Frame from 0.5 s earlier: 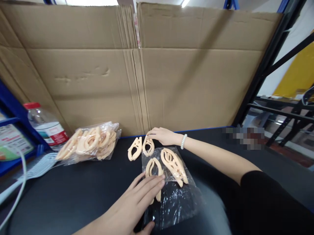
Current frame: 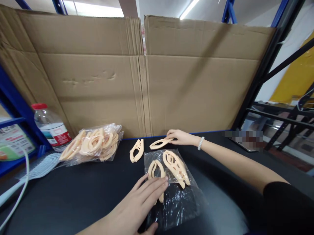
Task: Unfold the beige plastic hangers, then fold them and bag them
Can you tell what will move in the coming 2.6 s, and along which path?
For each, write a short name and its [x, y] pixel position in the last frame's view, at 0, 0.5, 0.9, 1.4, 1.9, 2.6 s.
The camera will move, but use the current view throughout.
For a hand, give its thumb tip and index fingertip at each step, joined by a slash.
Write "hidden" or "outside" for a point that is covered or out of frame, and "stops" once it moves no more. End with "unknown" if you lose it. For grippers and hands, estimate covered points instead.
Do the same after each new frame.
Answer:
beige folded plastic hanger: [161, 143] [186, 203] [157, 169] stops
beige folded plastic hanger: [137, 151] [137, 151] [137, 151] [137, 152] [153, 147] [171, 165]
right hand: [170, 141]/[165, 141] [208, 215]/[203, 223] [161, 205]/[157, 196] [147, 147]/[136, 147] [163, 141]/[158, 141] [173, 193]/[169, 188]

